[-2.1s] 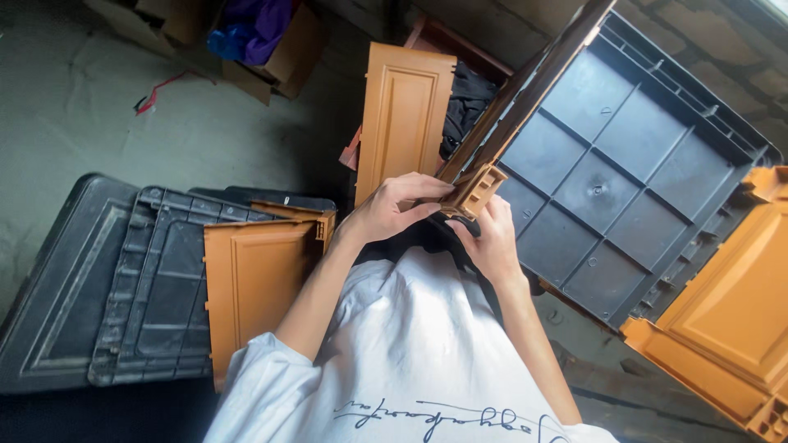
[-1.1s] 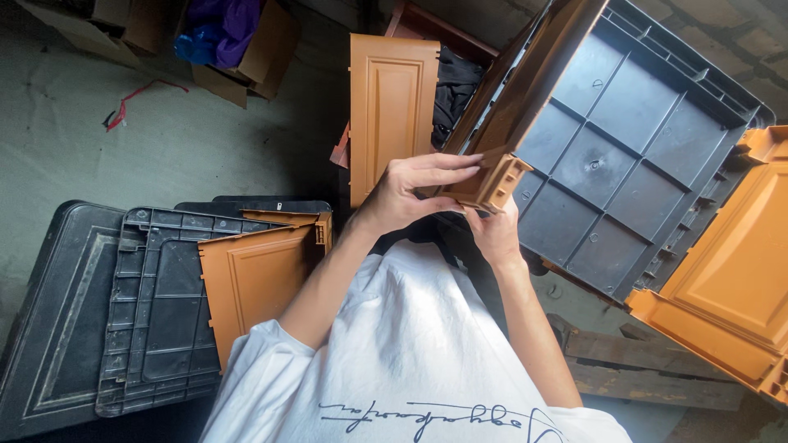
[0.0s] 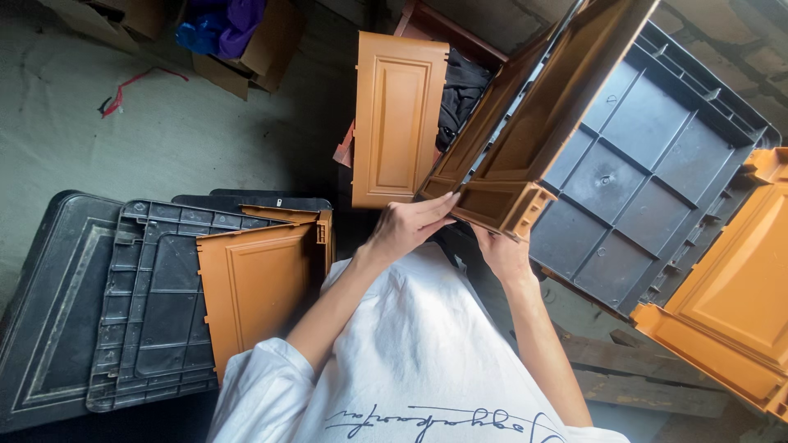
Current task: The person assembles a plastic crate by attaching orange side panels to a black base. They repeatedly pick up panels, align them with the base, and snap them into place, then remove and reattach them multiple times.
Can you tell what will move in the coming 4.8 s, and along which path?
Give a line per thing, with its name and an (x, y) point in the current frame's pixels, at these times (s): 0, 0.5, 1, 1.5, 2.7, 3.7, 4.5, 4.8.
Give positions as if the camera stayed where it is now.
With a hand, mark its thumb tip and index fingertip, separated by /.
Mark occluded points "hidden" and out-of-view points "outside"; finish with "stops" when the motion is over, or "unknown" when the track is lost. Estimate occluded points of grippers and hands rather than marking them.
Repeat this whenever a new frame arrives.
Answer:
orange side panel with corner posts: (560, 105) (569, 109) (564, 117) (517, 111) (497, 98) (486, 96) (619, 69) (622, 70)
black base with one fixed orange panel: (634, 191) (634, 191) (634, 191) (634, 191) (634, 191) (634, 191) (682, 180) (680, 185)
left hand: (446, 219)/(455, 194) (436, 206)/(454, 194) (437, 209)/(449, 193) (432, 204)/(444, 186) (451, 208)/(449, 193) (445, 192)/(436, 180) (613, 78)/(622, 45) (617, 75)/(621, 52)
right hand: (472, 214)/(474, 206) (466, 218)/(471, 208) (466, 228)/(469, 215) (462, 218)/(472, 203) (469, 214)/(474, 186) (571, 206)/(576, 194) outside outside

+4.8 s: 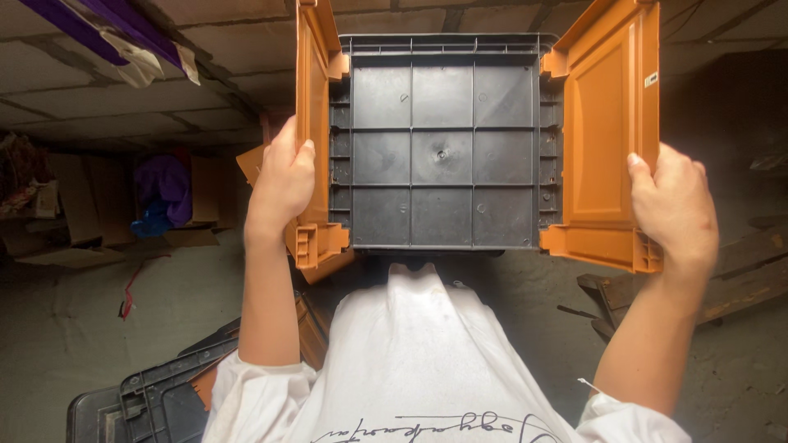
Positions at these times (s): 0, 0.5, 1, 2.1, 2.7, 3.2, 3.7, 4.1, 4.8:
orange side panel with corner posts: (315, 129) (308, 161) (270, 228) outside (97, 289) (155, 223) (170, 213) (136, 215) (136, 215)
black base with one fixed orange panel: (470, 154) (475, 151) (483, 177) (258, 169) (157, 150) (183, 143) (172, 145) (158, 142) (158, 142)
left hand: (306, 140)/(310, 116) (283, 171)/(295, 149) (239, 259)/(246, 239) outside (117, 325)/(137, 317) (180, 247)/(189, 253) (208, 235)/(209, 240) (209, 240)/(216, 250) (209, 316)/(216, 317)
right hand: (634, 152)/(634, 153) (655, 203)/(653, 196) (678, 261)/(668, 251) (368, 121)/(360, 123) (166, 83)/(184, 80) (170, 95)/(180, 91) (188, 104)/(177, 91) (215, 154)/(213, 147) (270, 251)/(255, 245)

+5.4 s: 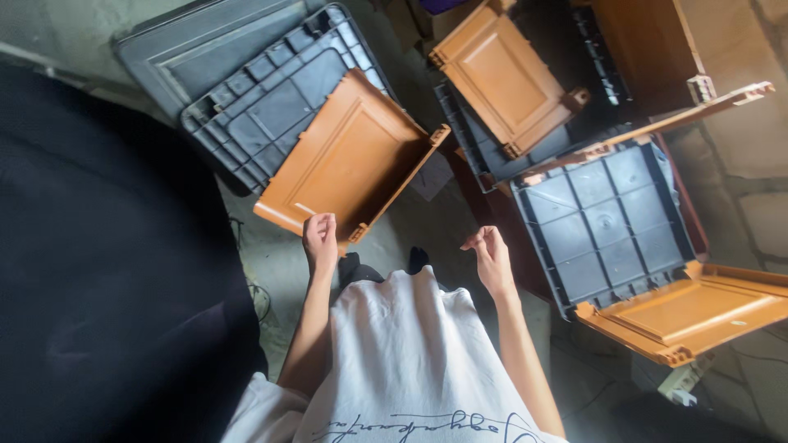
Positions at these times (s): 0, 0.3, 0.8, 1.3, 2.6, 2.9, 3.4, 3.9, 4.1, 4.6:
black base with two fixed orange panels: (606, 228) (606, 228) (606, 228) (606, 228) (606, 228) (606, 228) (656, 209) (659, 207) (675, 214) (697, 224)
thin wide orange panel: (345, 160) (366, 159) (372, 152) (383, 114) (491, 302) (505, 254) (529, 213) (534, 205) (535, 198) (534, 191)
left hand: (331, 218)/(329, 216) (308, 213)/(287, 201) (300, 194)/(295, 191) (274, 181)/(269, 170) (512, 209)/(522, 208) (547, 161)/(555, 162) (574, 131)/(572, 130) (564, 130)/(560, 128) (563, 128)/(558, 126) (572, 121)/(560, 122)
right hand: (476, 234)/(474, 238) (426, 218)/(420, 223) (409, 258)/(397, 265) (458, 297)/(442, 292) (531, 415)/(517, 397) (569, 371)/(572, 369) (599, 295)/(608, 304) (615, 308)/(622, 309) (646, 326)/(647, 327) (716, 349)/(703, 355)

